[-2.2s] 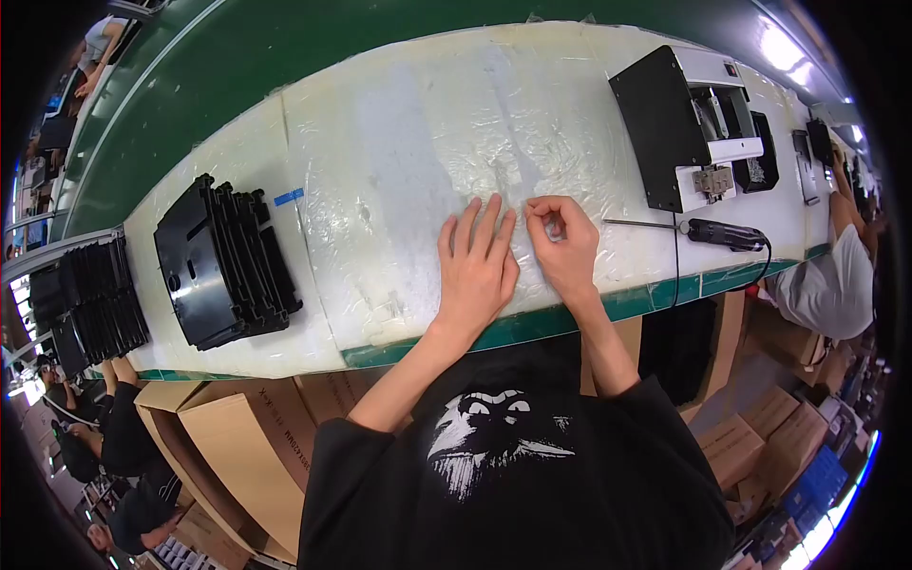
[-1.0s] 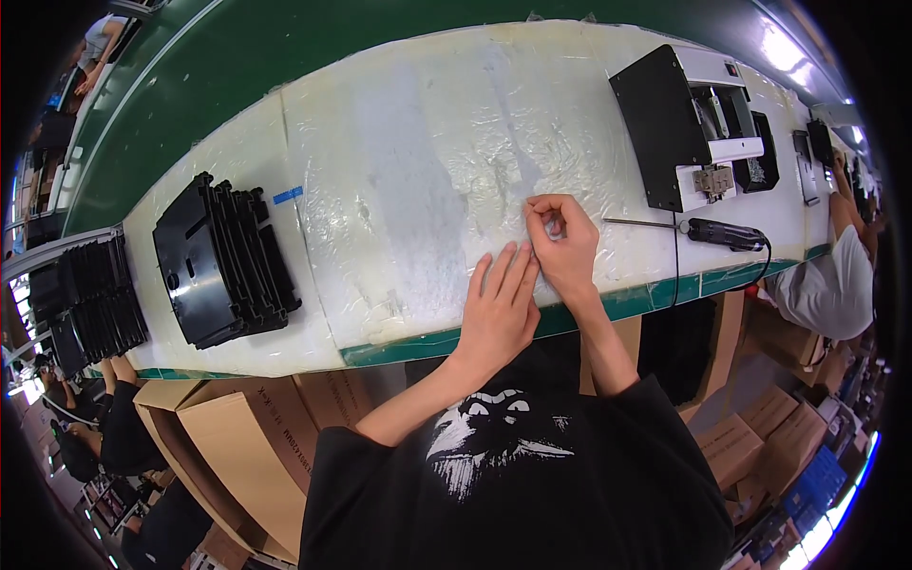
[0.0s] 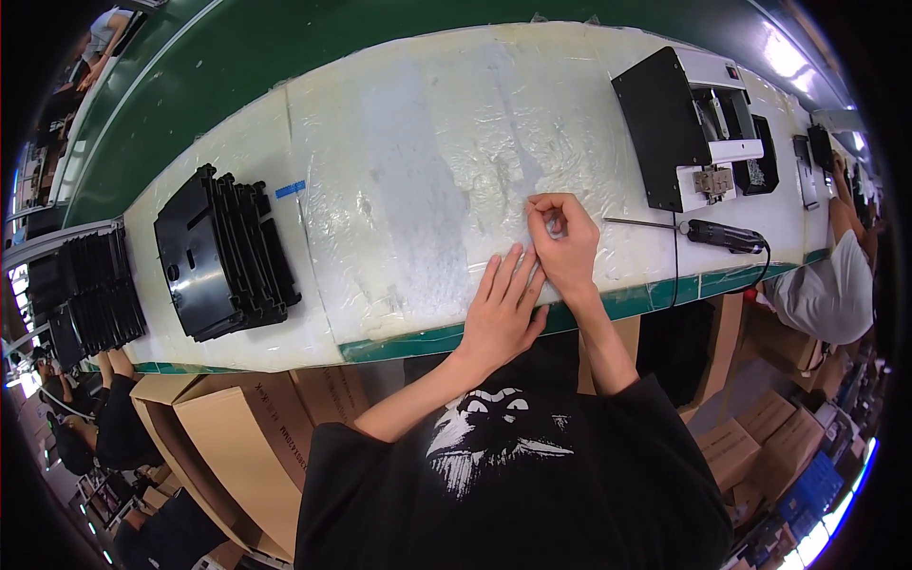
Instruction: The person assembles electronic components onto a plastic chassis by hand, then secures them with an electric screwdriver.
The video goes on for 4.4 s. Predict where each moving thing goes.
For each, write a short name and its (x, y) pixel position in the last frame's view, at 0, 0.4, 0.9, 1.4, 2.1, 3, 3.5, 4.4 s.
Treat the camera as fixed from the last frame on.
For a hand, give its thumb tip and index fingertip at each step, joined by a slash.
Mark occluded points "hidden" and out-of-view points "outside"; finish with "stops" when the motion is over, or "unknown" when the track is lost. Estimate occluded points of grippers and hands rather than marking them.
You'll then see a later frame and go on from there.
left hand: (542, 308)/(540, 267) (542, 308)/(541, 267) (543, 299)/(542, 264) (530, 208)/(532, 191) (530, 211)/(525, 199) (542, 199)/(531, 195) (465, 124)/(460, 130) (425, 120)/(419, 129)

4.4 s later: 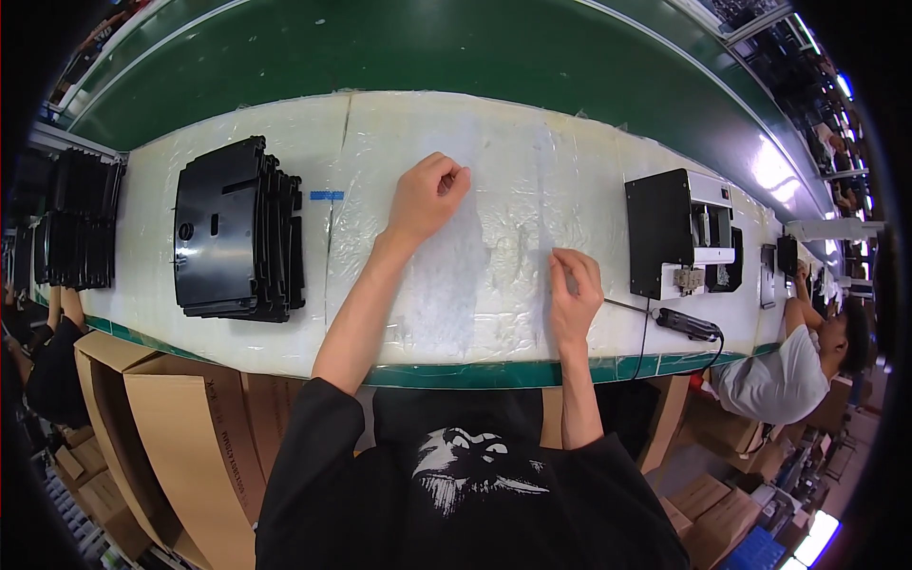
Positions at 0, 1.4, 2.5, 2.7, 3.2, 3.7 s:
right hand: (555, 259)/(557, 252) (539, 260)/(540, 253) stops

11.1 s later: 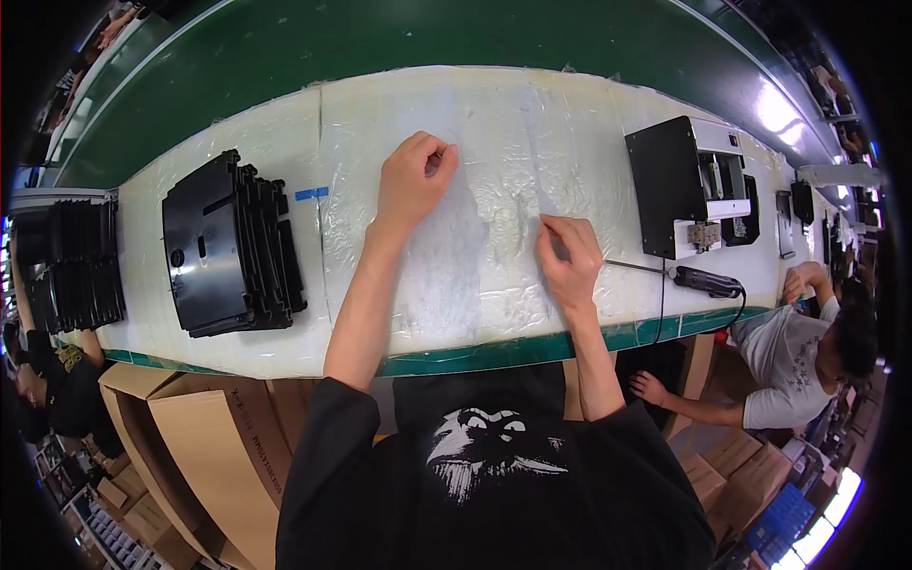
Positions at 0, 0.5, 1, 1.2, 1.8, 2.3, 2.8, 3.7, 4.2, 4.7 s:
right hand: (544, 228)/(546, 216) (542, 229)/(543, 219) (545, 227)/(543, 217) (544, 229)/(544, 219) (534, 208)/(533, 201) (537, 208)/(536, 208) (537, 243)/(537, 241) (523, 272)/(528, 274) (527, 248)/(533, 247) (526, 238)/(528, 237)

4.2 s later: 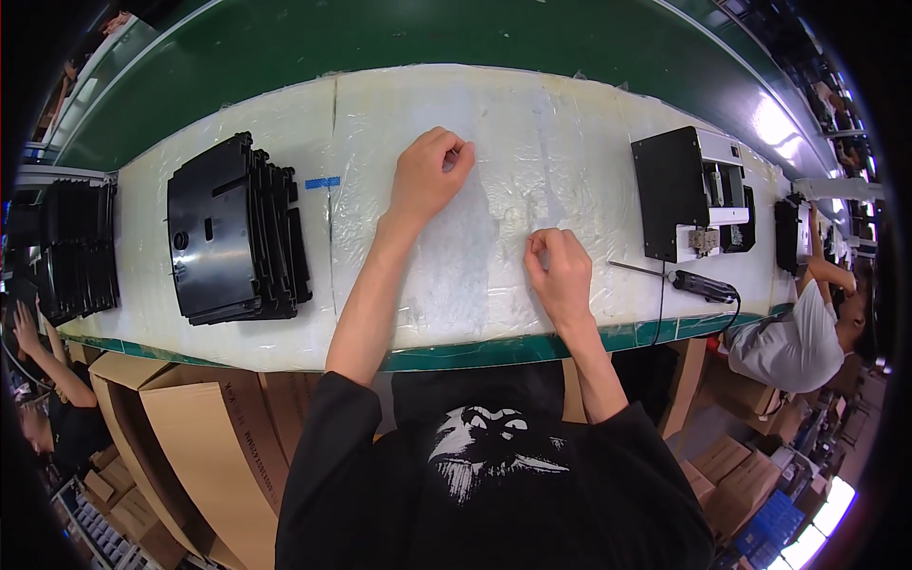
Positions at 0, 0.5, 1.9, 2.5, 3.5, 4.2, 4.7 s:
left hand: (470, 149)/(460, 155) (469, 149)/(460, 155) (469, 150)/(460, 155) (479, 178)/(497, 170) stops
right hand: (532, 248)/(539, 246) (532, 237)/(535, 236) (540, 224)/(542, 223) (545, 234)/(554, 237) (535, 236)/(548, 236) (542, 234)/(552, 230) (546, 231)/(552, 222)

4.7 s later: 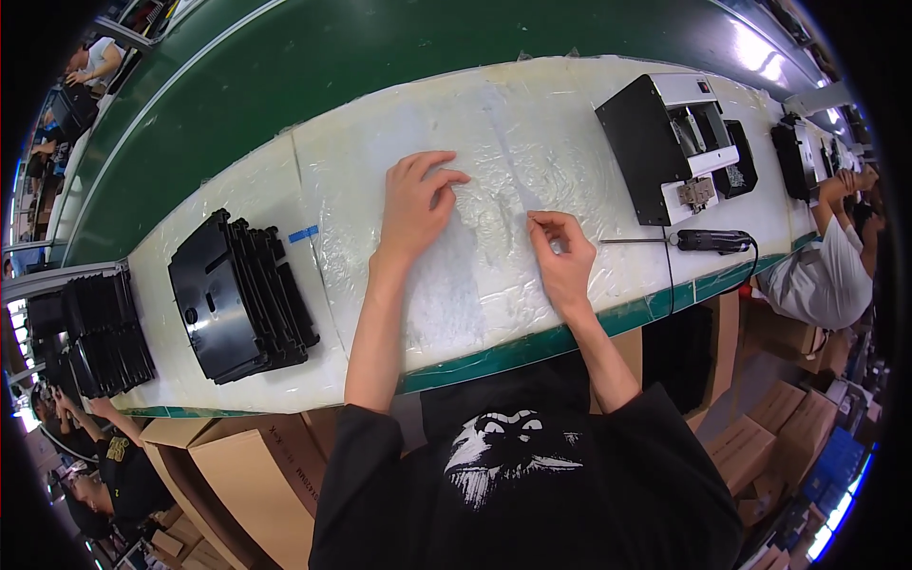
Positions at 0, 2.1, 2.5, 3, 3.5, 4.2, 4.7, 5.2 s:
right hand: (530, 224)/(535, 214) (522, 224)/(526, 211) (528, 221)/(531, 215) (545, 232)/(552, 225) (575, 265)/(579, 257) (592, 265)/(596, 262) stops

